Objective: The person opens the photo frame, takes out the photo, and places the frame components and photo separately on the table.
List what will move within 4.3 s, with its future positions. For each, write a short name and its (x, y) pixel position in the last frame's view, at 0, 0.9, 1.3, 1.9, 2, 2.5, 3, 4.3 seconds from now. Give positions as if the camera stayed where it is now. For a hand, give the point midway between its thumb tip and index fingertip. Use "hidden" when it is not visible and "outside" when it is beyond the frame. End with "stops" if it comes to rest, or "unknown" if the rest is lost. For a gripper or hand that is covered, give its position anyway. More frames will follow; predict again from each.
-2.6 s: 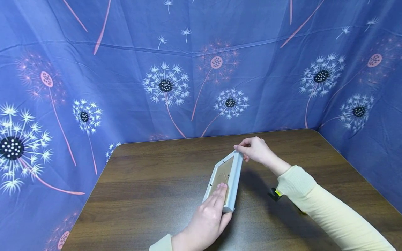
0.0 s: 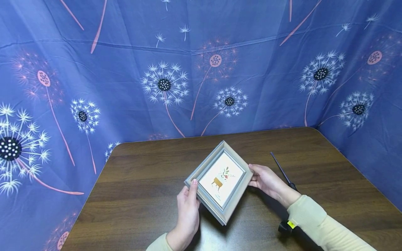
gray wooden picture frame: (220, 181) (227, 184) (229, 189) (230, 193) (229, 194) (228, 196) (229, 199) (229, 201)
photo of a potted plant: (222, 180) (228, 181) (230, 188) (229, 192) (229, 192) (227, 194) (228, 197) (228, 199)
left hand: (202, 180) (211, 191) (215, 204) (216, 212) (215, 213) (211, 211) (212, 210) (214, 215)
right hand: (250, 168) (254, 162) (249, 163) (243, 163) (242, 163) (241, 166) (240, 170) (239, 172)

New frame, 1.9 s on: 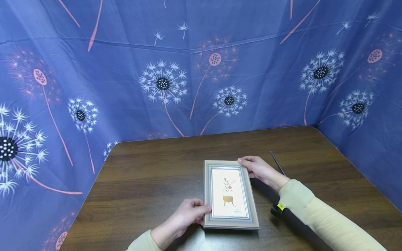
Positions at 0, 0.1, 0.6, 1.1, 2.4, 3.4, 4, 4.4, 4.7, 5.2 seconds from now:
left hand: (215, 212) (215, 213) (211, 211) (212, 209) (213, 215) (210, 196) (210, 197) (208, 195) (208, 194) (204, 187)
right hand: (242, 163) (242, 162) (240, 165) (239, 170) (238, 171) (248, 191) (248, 192) (248, 191) (248, 188) (243, 181)

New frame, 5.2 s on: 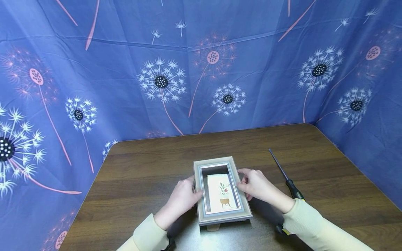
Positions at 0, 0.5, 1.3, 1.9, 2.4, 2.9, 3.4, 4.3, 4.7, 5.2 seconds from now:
gray wooden picture frame: (220, 190) (208, 180) (193, 172) (185, 169) (181, 169) stops
left hand: (203, 186) (191, 176) (177, 169) (170, 166) (167, 165) (166, 165) (166, 165) (163, 163) (175, 162) (193, 172)
right hand: (242, 179) (229, 171) (212, 162) (204, 161) (199, 161) (198, 164) (198, 165) (203, 162) (217, 164) (238, 168)

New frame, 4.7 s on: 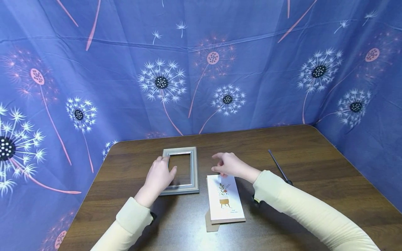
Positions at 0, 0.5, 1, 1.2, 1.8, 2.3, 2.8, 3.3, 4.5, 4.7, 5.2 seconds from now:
left hand: (175, 163) (193, 173) (205, 189) (209, 194) (213, 204) (213, 199) (212, 199) (215, 206) (216, 202) stops
right hand: (216, 164) (238, 169) (247, 178) (246, 184) (243, 189) stops

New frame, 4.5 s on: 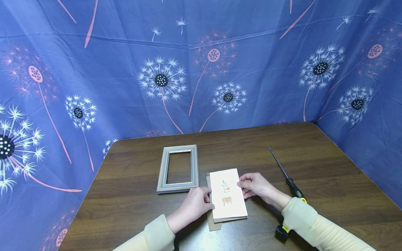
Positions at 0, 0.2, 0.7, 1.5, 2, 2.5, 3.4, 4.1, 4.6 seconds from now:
photo of a potted plant: (227, 193) (227, 192) (227, 193) (233, 193) (240, 191) (246, 188) (256, 183) (255, 179) (246, 175)
left hand: (216, 200) (214, 197) (215, 198) (215, 198) (215, 197) (215, 194) (212, 194) (213, 194) (218, 185)
right hand: (241, 186) (242, 186) (241, 186) (246, 185) (253, 183) (261, 181) (270, 176) (269, 169) (261, 166)

